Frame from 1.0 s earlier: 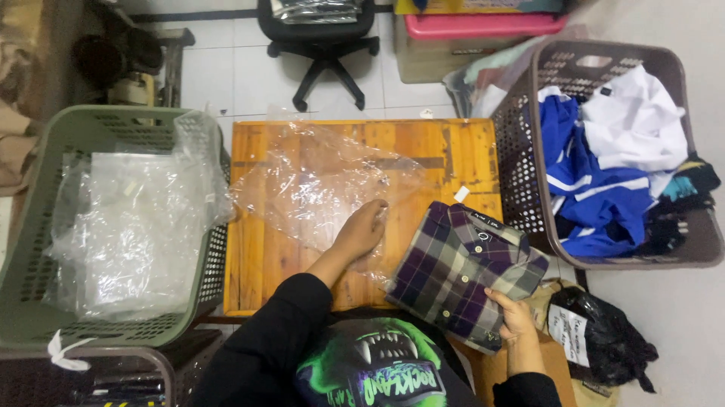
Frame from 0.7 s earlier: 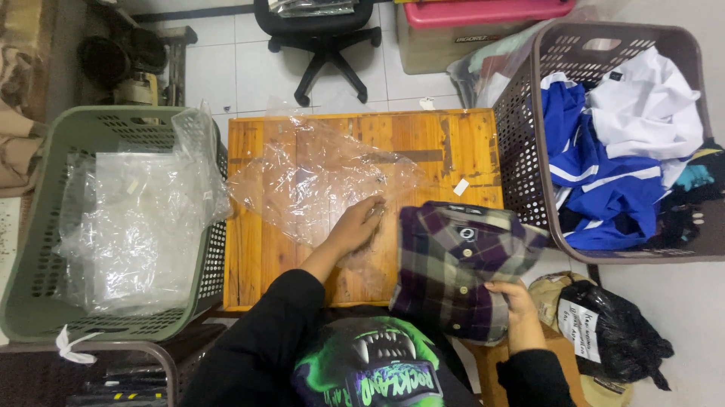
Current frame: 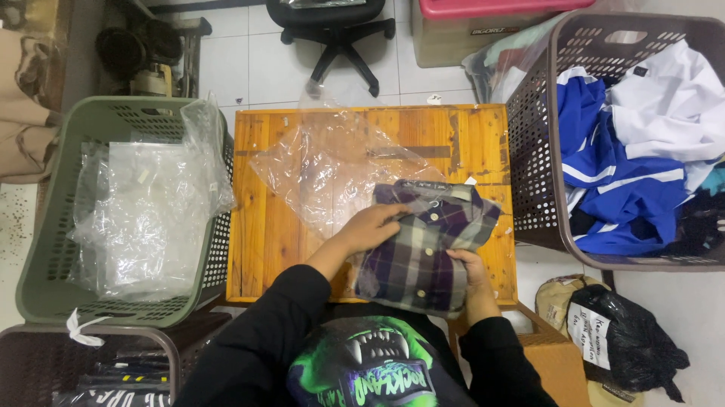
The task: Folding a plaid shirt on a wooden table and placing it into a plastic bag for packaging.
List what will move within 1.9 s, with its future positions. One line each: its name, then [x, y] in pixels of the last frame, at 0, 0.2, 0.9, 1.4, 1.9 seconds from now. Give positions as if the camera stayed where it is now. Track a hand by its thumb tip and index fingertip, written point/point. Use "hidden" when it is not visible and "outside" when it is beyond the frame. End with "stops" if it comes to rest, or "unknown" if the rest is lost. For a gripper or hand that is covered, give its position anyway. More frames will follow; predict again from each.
folded purple plaid shirt: [425, 246] [422, 231] [418, 233] [418, 224] [415, 219]
clear plastic bag: [334, 172] [347, 154] [360, 152] [357, 146] [359, 139]
left hand: [395, 230]/[409, 210] [400, 259]/[403, 191] [339, 241]/[322, 209] [336, 229]/[335, 202] [348, 218]/[329, 194]
right hand: [451, 247]/[443, 241] [435, 238]/[445, 230] [441, 248]/[439, 248] [437, 241]/[436, 243] [431, 237]/[430, 240]

